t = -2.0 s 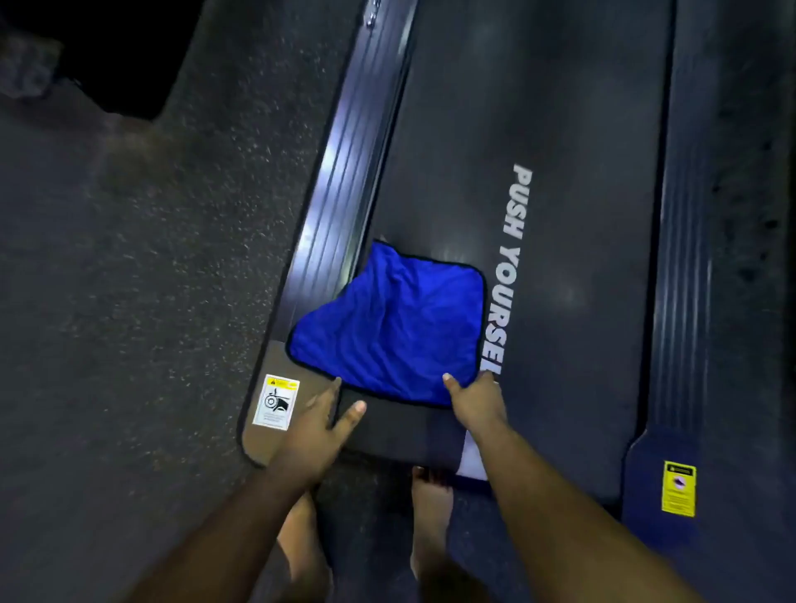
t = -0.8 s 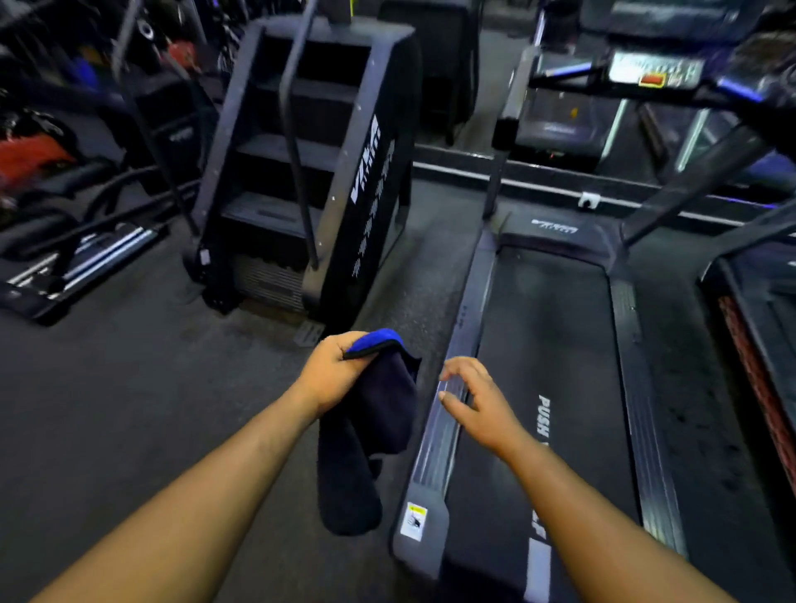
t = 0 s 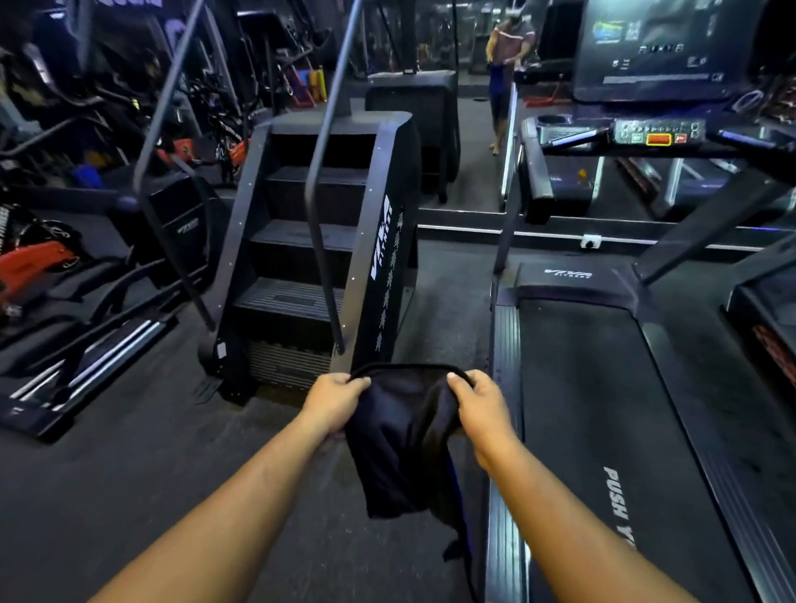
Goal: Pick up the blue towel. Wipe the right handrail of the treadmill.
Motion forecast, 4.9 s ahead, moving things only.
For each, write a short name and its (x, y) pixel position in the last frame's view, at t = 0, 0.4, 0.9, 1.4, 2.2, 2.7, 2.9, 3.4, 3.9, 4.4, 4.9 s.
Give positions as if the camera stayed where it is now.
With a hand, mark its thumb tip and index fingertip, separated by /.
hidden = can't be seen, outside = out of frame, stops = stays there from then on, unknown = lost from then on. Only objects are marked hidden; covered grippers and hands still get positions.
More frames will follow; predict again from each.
blue towel: (408, 441) (429, 365) (425, 295) (430, 258) (532, 188) (546, 184) (544, 190) (540, 184) stops
left hand: (368, 380)/(362, 397) (439, 326)/(431, 337) (421, 248)/(424, 248) (434, 229)/(435, 238) (530, 164)/(530, 166) (521, 175)/(539, 162) (521, 184)/(540, 161) (515, 191)/(539, 158) (512, 192)/(539, 159) (509, 191)/(539, 159) (506, 190)/(532, 154)
right hand: (448, 373)/(445, 386) (433, 347)/(415, 343) (447, 238)/(442, 234) (444, 247)/(448, 255) (531, 162)/(560, 142) (516, 202)/(534, 178) (518, 206)/(524, 186) (516, 197)/(522, 184) (517, 185)/(524, 169) (520, 184)/(540, 160) (513, 199)/(521, 180)

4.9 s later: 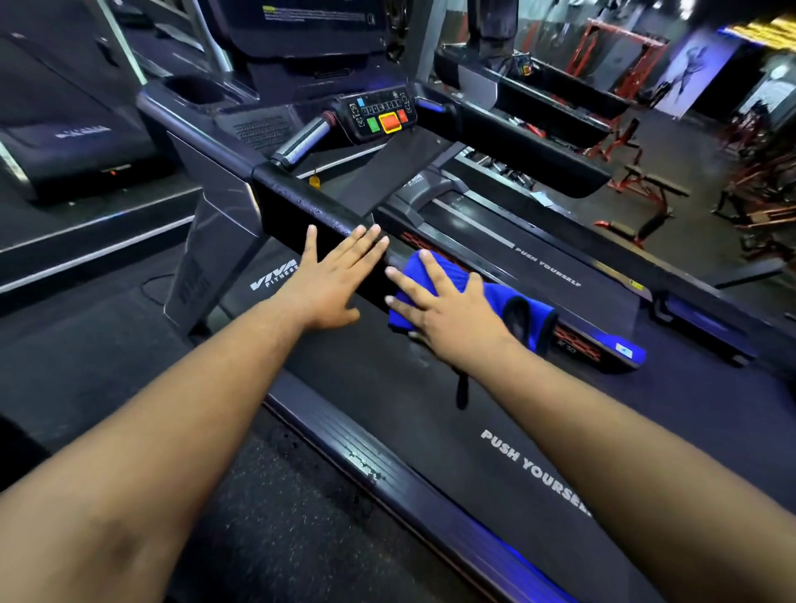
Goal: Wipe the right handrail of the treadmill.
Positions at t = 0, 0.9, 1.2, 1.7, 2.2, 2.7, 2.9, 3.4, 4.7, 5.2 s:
blue towel: (473, 302) (418, 262) (382, 231) (348, 212) (336, 213) (332, 210) (267, 185) (302, 213) (388, 243) (470, 289)
left hand: (351, 309)/(375, 232) (311, 274)/(327, 202) (289, 246)/(289, 176) (267, 213)/(283, 154) (256, 189)/(297, 146) (236, 167)/(291, 126) (210, 122)/(283, 114) (197, 139)/(280, 139) (261, 197)/(336, 171) (306, 234)/(381, 209)
right hand: (421, 338)/(400, 294) (374, 292)/(359, 233) (323, 244)/(317, 186) (287, 221)/(287, 164) (284, 192)/(332, 176) (297, 186)/(343, 181) (232, 168)/(272, 154) (284, 211)/(314, 231) (371, 214)/(408, 232) (461, 274)/(500, 289)

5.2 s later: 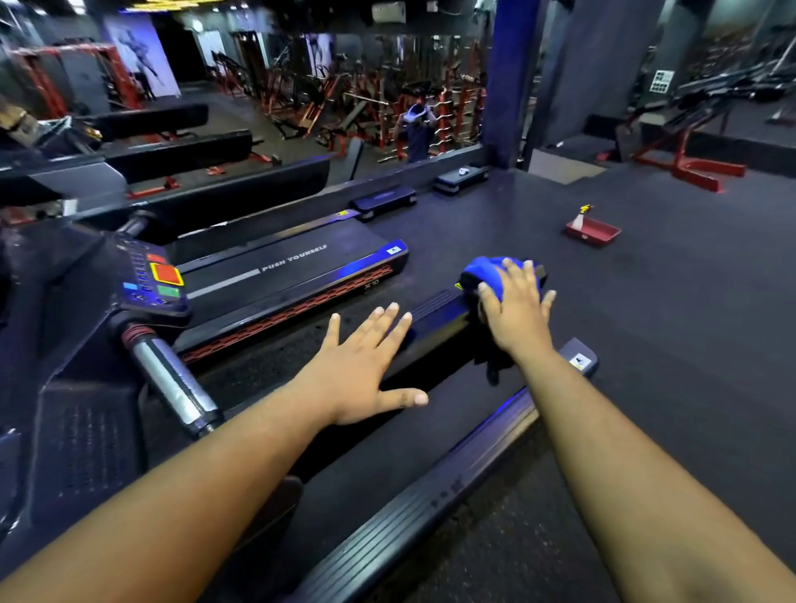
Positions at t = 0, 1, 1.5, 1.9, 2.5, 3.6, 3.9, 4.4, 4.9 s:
blue towel: (495, 283) (540, 289) (507, 280) (508, 281) (482, 325) (420, 328) (334, 399) (335, 408) (336, 388)
left hand: (423, 396)/(404, 313) (427, 396)/(416, 316) (430, 397)/(415, 314) (429, 396)/(413, 312) (427, 396)/(413, 313) (300, 492)/(303, 363) (281, 478)/(281, 348) (284, 473)/(282, 353) (163, 537)/(176, 397)
right hand: (487, 282)/(501, 264) (519, 290)/(543, 297) (491, 271)/(498, 262) (500, 280)/(529, 264) (456, 325)/(495, 316) (404, 327)/(422, 305) (287, 429)/(317, 377) (319, 421)/(369, 383) (308, 381)/(339, 354)

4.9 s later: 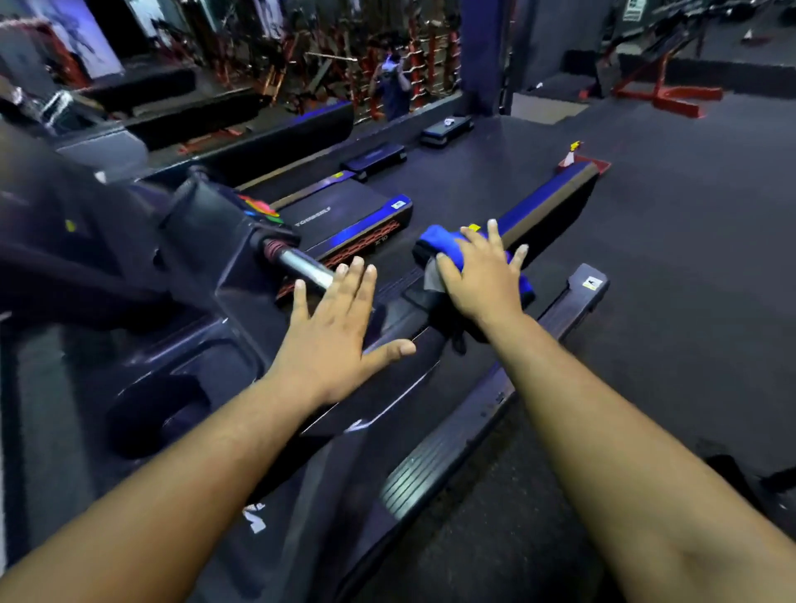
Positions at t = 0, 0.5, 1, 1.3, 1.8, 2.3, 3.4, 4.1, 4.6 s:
blue towel: (463, 264) (387, 318) (242, 411) (224, 382) (212, 410) (177, 457) (123, 451) (138, 472) (148, 470)
left hand: (408, 341)/(367, 264) (250, 468)/(214, 354) (135, 529)/(93, 397) (148, 526)/(98, 378) (138, 525)/(90, 369) (81, 526)/(100, 351) (37, 503)/(113, 345) (2, 536)/(114, 349) (24, 519)/(110, 346)
right hand: (445, 257)/(457, 240) (340, 337)/(364, 302) (201, 453)/(231, 373) (171, 416)/(188, 362) (157, 455)/(169, 397) (121, 498)/(155, 450) (71, 429)/(126, 368) (89, 457)/(164, 465) (121, 495)/(166, 418)

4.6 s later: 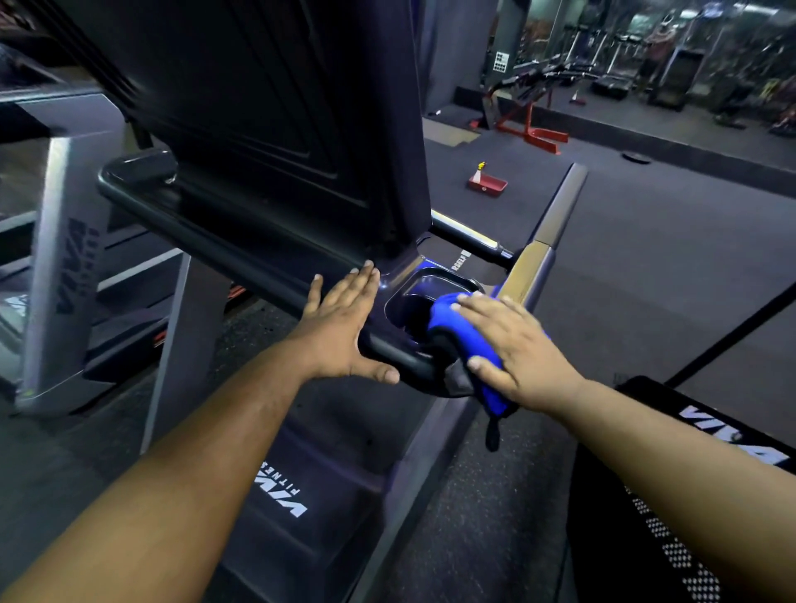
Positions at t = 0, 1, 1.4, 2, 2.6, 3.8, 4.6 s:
blue towel: (469, 342) (467, 333) (503, 296) (463, 283) (528, 273) (452, 231) (454, 231)
left hand: (403, 381)/(376, 267) (434, 340)/(393, 264) (497, 322)/(436, 253) (495, 313)/(431, 253) (533, 302)/(461, 249) (541, 265)/(461, 240) (536, 263)/(459, 241)
right hand: (467, 356)/(456, 311) (452, 348)/(442, 311) (492, 310)/(474, 269) (450, 277)/(433, 247) (524, 276)/(489, 255) (468, 258)/(438, 219) (461, 258)/(436, 217)

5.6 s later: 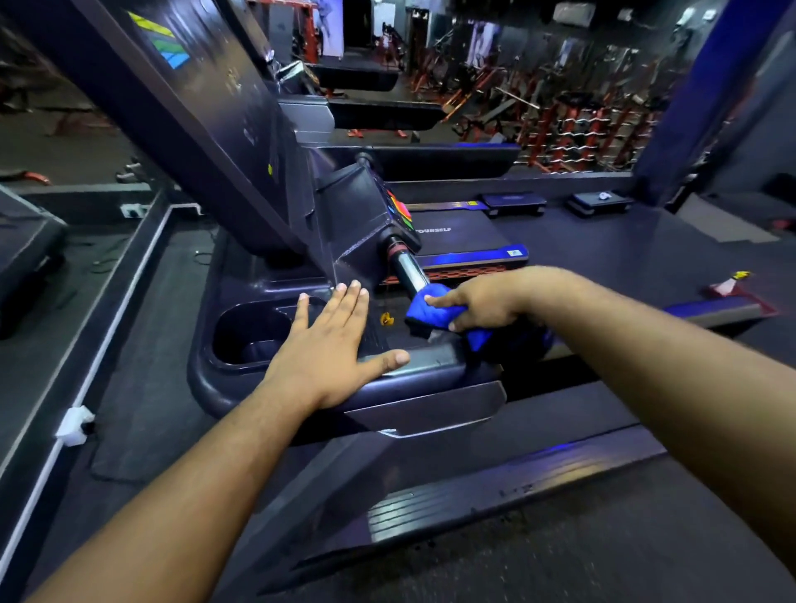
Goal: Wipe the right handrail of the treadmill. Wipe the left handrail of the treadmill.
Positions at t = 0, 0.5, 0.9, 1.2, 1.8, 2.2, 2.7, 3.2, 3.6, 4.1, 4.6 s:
blue towel: (448, 315) (489, 351) (544, 340) (634, 316) outside outside outside (781, 246) (672, 215) (645, 171) (699, 219)
left hand: (403, 354)/(364, 288) (428, 380)/(402, 294) (532, 386)/(500, 298) (630, 367)/(588, 292) outside outside outside (761, 234)/(756, 232) (652, 203)/(645, 204) (635, 170)/(645, 173) (709, 228)/(699, 240)
right hand: (452, 321)/(430, 292) (477, 367)/(475, 333) (527, 354)/(527, 322) (631, 333)/(632, 307) outside outside outside outside (683, 198)/(671, 198) (638, 161)/(627, 158) (692, 210)/(686, 217)

